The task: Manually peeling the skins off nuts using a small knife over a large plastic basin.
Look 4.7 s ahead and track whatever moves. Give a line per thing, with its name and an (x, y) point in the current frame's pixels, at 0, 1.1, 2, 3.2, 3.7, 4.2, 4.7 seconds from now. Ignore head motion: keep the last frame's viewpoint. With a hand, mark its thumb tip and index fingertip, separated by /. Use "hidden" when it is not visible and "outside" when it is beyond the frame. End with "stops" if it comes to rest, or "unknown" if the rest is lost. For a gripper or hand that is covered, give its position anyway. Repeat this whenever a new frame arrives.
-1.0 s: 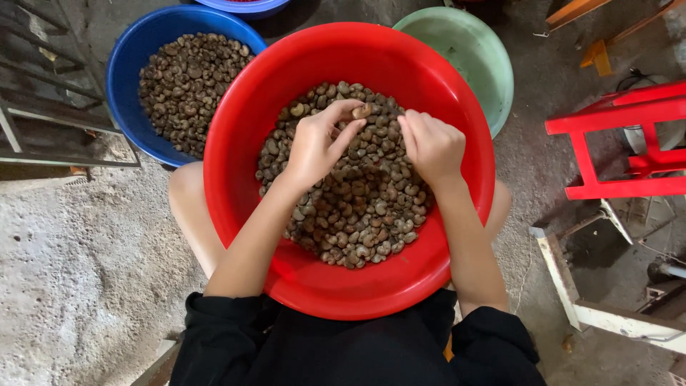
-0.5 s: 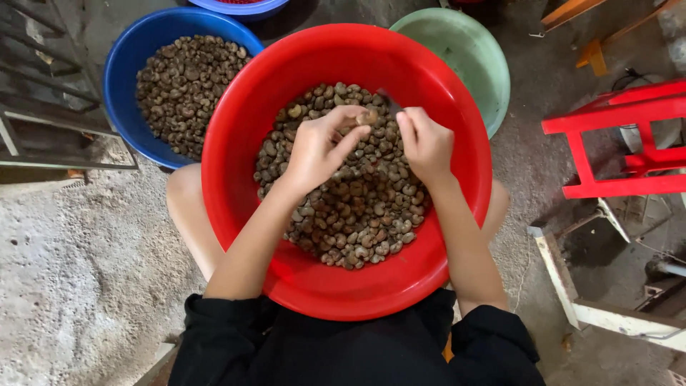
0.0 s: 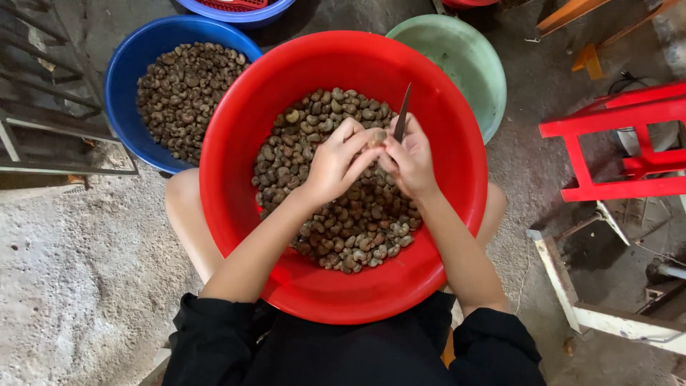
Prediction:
small dark-bladed knife: (402, 116) (387, 118) (385, 122) (383, 110) (370, 122) (362, 134) (379, 116)
left hand: (377, 148)/(380, 135) (376, 145)/(373, 145) (345, 122)/(349, 116) (372, 137)/(373, 115) (354, 109)/(350, 109) (355, 120)/(336, 87) (359, 125)/(358, 121)
right hand: (388, 133)/(394, 130) (375, 132)/(374, 124) (377, 126)/(383, 122) (373, 124)/(375, 121) (357, 137)/(359, 125) (349, 146)/(350, 130) (367, 131)/(366, 122)

